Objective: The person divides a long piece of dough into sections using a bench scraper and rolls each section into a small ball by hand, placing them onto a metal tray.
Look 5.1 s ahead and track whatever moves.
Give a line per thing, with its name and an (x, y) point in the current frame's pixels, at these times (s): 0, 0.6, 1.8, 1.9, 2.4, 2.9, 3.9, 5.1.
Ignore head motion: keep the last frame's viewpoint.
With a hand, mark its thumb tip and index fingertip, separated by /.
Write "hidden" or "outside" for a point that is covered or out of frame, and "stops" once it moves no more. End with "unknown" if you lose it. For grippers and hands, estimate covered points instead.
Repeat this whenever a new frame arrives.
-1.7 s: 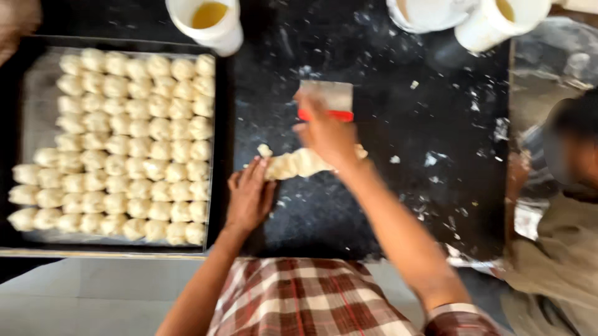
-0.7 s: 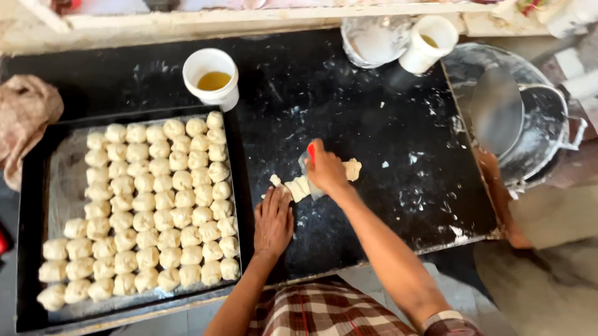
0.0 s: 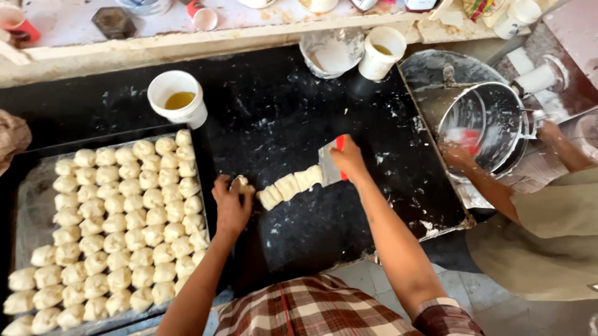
bench scraper with red handle: (333, 161) (318, 142) stops
long strip of dough: (292, 185) (292, 185) (292, 185) (292, 185) (292, 185) (292, 185) (307, 181) (289, 184)
small dough ball: hidden (249, 190) (175, 231) (151, 262) outside hidden hidden (3, 272)
small dough ball: hidden hidden hidden hidden hidden hidden (263, 201) (183, 241)
left hand: (245, 191)/(238, 179) (247, 203)/(244, 194) (168, 238)/(171, 217) (148, 252)/(149, 230) outside (44, 258)/(12, 244) (257, 205)/(256, 190) (194, 248)/(180, 231)
right hand: (331, 147)/(339, 137) (259, 193)/(249, 179) (182, 231)/(163, 215) (153, 239)/(138, 216) outside (258, 231)/(257, 221) (328, 186)/(326, 177) (307, 179)/(302, 170)

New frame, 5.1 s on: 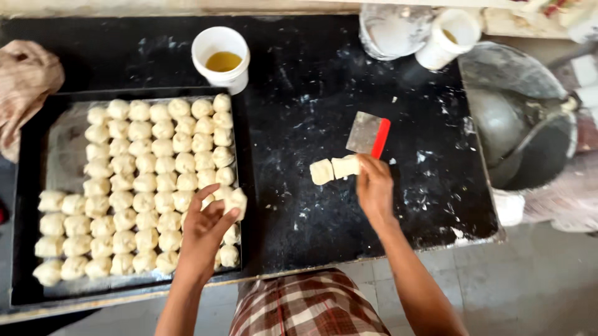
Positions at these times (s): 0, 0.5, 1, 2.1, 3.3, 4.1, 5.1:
long strip of dough: (337, 168) (349, 165) (349, 165) (349, 165) hidden hidden hidden
small dough ball: (235, 203) (284, 158) (302, 182) (221, 201) (93, 172) stops
small dough ball: hidden hidden hidden hidden (275, 174) (301, 181) (185, 195)
left hand: (240, 212)/(228, 192) (284, 163)/(276, 154) (296, 190)/(298, 169) (224, 204)/(230, 184) (260, 191)/(260, 161) (290, 181)/(296, 166) (194, 198)/(201, 180)
right hand: (357, 167)/(354, 156) (293, 184)/(289, 181) (306, 185)/(306, 175) (237, 226)/(233, 217) (293, 172)/(286, 161) (304, 180)/(301, 166) (229, 178)/(220, 169)

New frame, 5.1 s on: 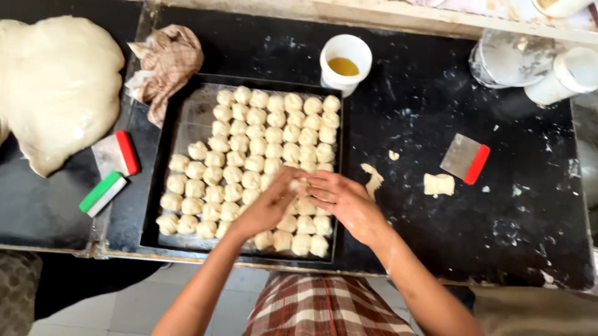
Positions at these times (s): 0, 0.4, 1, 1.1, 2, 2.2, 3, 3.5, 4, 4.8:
small dough ball: (299, 186) (202, 146) (199, 139) stops
small dough ball: (438, 185) (438, 185) (376, 183) (376, 174) (343, 161) (376, 195) (276, 138) (224, 123) stops
dough scraps: (373, 179) (373, 179) (373, 179) (373, 179) (373, 179) (373, 179) (373, 179) (382, 167) (374, 178) hidden
left hand: (290, 190)/(300, 175) (197, 142)/(195, 145) (371, 189)/(373, 165) (379, 185)/(386, 169) (350, 171)/(345, 154) (358, 190)/(361, 185) (269, 154)/(281, 137) (262, 135)/(256, 110) (357, 190)/(357, 161) (375, 224)/(377, 204)
right hand: (333, 179)/(320, 169) (377, 204)/(373, 196) (389, 187)/(390, 177) (384, 200)/(387, 182) (399, 219)/(397, 204) (378, 207)/(378, 182) (347, 177)/(340, 165) (386, 172)/(389, 158) (377, 182)/(379, 161) (443, 155)/(482, 131)

